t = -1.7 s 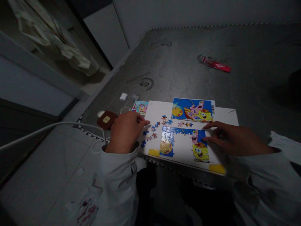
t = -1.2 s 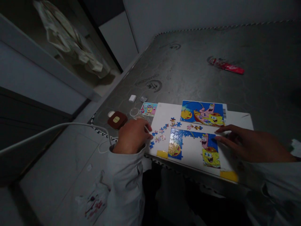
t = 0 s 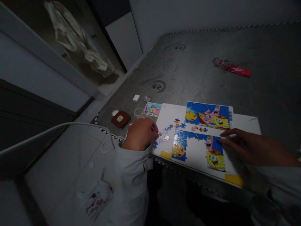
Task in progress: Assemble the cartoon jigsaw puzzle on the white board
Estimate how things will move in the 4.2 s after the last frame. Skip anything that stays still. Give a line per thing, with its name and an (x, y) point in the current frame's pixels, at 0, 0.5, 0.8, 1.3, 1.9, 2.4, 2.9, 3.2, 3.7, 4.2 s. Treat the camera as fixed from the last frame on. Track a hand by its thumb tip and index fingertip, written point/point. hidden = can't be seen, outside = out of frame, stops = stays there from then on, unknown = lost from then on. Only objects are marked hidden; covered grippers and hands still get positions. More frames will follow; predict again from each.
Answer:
left hand: (155, 136)/(157, 134) (155, 135)/(156, 133) (155, 135)/(156, 133) (159, 134)/(164, 129) (163, 127)/(160, 125) (164, 128)/(160, 126) (164, 129)/(161, 127) (162, 132)/(160, 128) (162, 131)/(161, 127) (162, 127)/(160, 127)
right hand: (221, 140)/(222, 139) (220, 139)/(221, 138) (220, 139)/(221, 137) (221, 139)/(221, 137) (221, 139)/(222, 137) (219, 139)/(220, 136) (220, 139)/(220, 136) (220, 140)/(220, 136) (221, 139)/(221, 137) (238, 138)/(243, 139)

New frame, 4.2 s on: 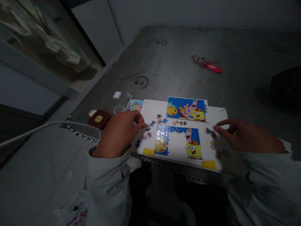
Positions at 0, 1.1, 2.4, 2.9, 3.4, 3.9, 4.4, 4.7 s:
blue jigsaw piece: (138, 143) (138, 143) (138, 143) (138, 142) (139, 142) (137, 134) hidden hidden
left hand: (144, 125)/(141, 125) (143, 115)/(147, 117) (145, 119)/(145, 116) (135, 146)/(137, 139) (136, 145)/(137, 139) (134, 138)/(136, 133) (142, 129)/(141, 124) (146, 129)/(145, 125)
right hand: (213, 128)/(217, 128) (219, 126)/(223, 128) (213, 127)/(217, 128) (211, 126)/(215, 128) (210, 127)/(215, 129) (209, 127)/(214, 129) stops

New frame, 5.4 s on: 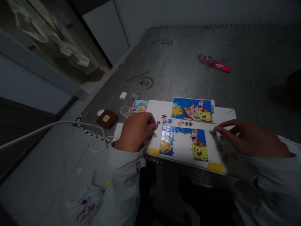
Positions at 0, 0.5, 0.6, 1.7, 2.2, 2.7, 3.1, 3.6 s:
pink jigsaw piece: (180, 124) (180, 124) (180, 124) (180, 124) (181, 123) (190, 130) (188, 135) hidden
left hand: (154, 126)/(153, 125) (146, 119)/(147, 119) (148, 120)/(150, 119) (178, 125)/(177, 123) (178, 123)/(179, 122) (189, 131)/(193, 127) (186, 141)/(187, 134) (177, 125)/(181, 121)
right hand: (216, 128)/(219, 130) (215, 128)/(218, 130) (215, 128)/(218, 130) (209, 129)/(211, 130) (207, 130)/(209, 131) (198, 134)/(195, 134) (196, 135)/(195, 134) (204, 133)/(203, 131)

